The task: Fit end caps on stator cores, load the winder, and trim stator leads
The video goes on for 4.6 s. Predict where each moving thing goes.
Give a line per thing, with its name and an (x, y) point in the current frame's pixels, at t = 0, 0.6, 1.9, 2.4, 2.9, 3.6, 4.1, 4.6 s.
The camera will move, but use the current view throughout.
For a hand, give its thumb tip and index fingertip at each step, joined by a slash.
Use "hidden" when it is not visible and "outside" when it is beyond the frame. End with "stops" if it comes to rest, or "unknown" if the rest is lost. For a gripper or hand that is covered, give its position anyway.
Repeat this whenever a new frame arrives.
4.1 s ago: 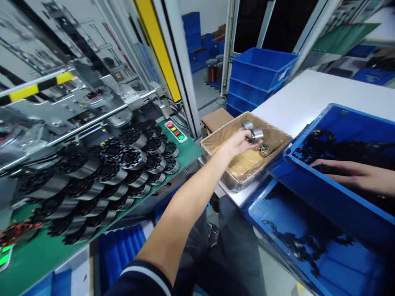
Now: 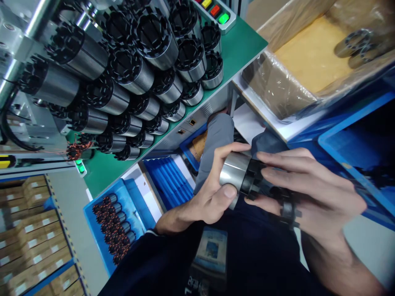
slotted steel stator core: (235, 171) (225, 149) hidden hidden (202, 153) (234, 170) hidden hidden
slotted steel stator core: hidden (235, 182) hidden hidden (229, 178) (250, 193) hidden hidden
black plastic end cap: (253, 179) (241, 150) hidden hidden (215, 153) hidden hidden hidden
black plastic end cap: (288, 210) (292, 183) (246, 171) (242, 173) (241, 178) hidden hidden hidden
left hand: (239, 196)/(243, 146) (217, 155)/(235, 134) unknown
right hand: (245, 198)/(268, 173) (271, 174)/(265, 159) (236, 193)/(260, 153) (236, 195)/(256, 159) (232, 197)/(252, 164) (233, 206)/(241, 175) (346, 169)/(353, 163) (356, 176)/(355, 165)

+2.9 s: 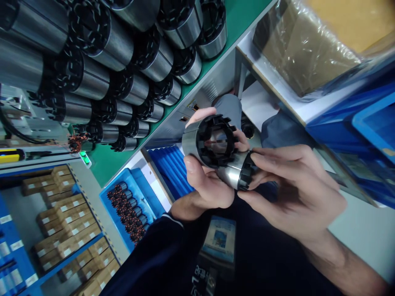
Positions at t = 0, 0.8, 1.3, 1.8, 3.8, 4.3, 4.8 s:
slotted steel stator core: (201, 141) (238, 161) hidden hidden hidden (261, 146) (238, 122)
slotted steel stator core: (232, 170) (257, 187) hidden hidden hidden (256, 181) (251, 159)
black plastic end cap: (215, 141) hidden hidden hidden hidden (246, 142) hidden
black plastic end cap: hidden hidden hidden outside (275, 141) (285, 151) (253, 124)
black plastic end cap: hidden hidden hidden hidden (296, 106) (320, 116) (291, 158)
left hand: (168, 152)/(204, 117) (246, 136)/(235, 128) unknown
right hand: (235, 192)/(262, 154) (236, 201)/(247, 165) (381, 155)/(392, 148) (394, 164)/(394, 149) (266, 172)/(298, 125) (272, 176)/(310, 144) (277, 184)/(328, 137)

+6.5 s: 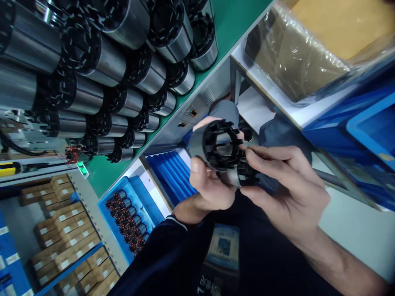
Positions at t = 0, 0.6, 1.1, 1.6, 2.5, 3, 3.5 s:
slotted steel stator core: (209, 144) (199, 137) hidden outside outside hidden hidden
slotted steel stator core: (230, 175) (220, 174) (246, 114) (230, 12) (227, 19) (224, 14) (224, 14)
black plastic end cap: (222, 146) (224, 139) hidden outside outside hidden hidden
black plastic end cap: (247, 171) (231, 171) (236, 111) outside (225, 4) outside outside
left hand: (175, 155)/(228, 129) (197, 144)/(213, 126) unknown
right hand: (234, 188)/(250, 151) (227, 175)/(230, 126) (225, 135)/(241, 85) (212, 35)/outside (219, 40)/outside unknown

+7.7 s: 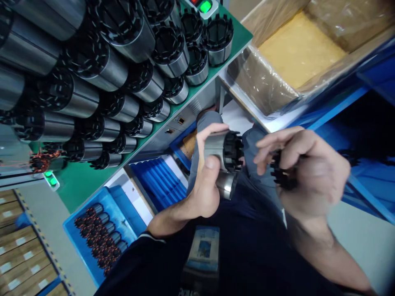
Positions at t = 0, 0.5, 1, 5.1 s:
slotted steel stator core: hidden (195, 127) (200, 129) (246, 151)
slotted steel stator core: hidden (213, 166) (216, 169) (252, 185)
black plastic end cap: hidden (208, 125) (218, 128) (233, 147)
black plastic end cap: (284, 169) (235, 167) (235, 168) hidden
right hand: (288, 164)/(275, 165) (229, 195)/(245, 178) (225, 194)/(244, 156) (268, 178)/(284, 140)

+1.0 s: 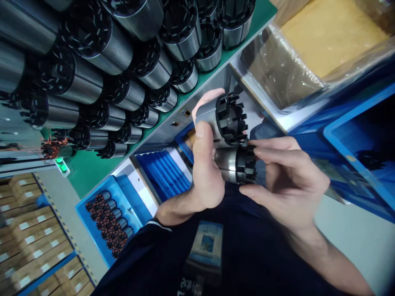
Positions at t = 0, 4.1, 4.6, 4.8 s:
slotted steel stator core: (211, 119) (260, 146) (265, 147) (267, 147)
slotted steel stator core: (226, 164) (265, 183) (268, 186) (269, 187)
black plastic end cap: (231, 118) (246, 140) (251, 143) (253, 144)
black plastic end cap: hidden (294, 156) (302, 158) (299, 150)
black plastic end cap: hidden (360, 174) (371, 178) (347, 170)
left hand: (195, 111)/(221, 92) (263, 149)/(271, 129) unknown
right hand: (233, 190)/(260, 151) (284, 177)/(313, 134) (287, 179)/(322, 135) (286, 172)/(313, 127)

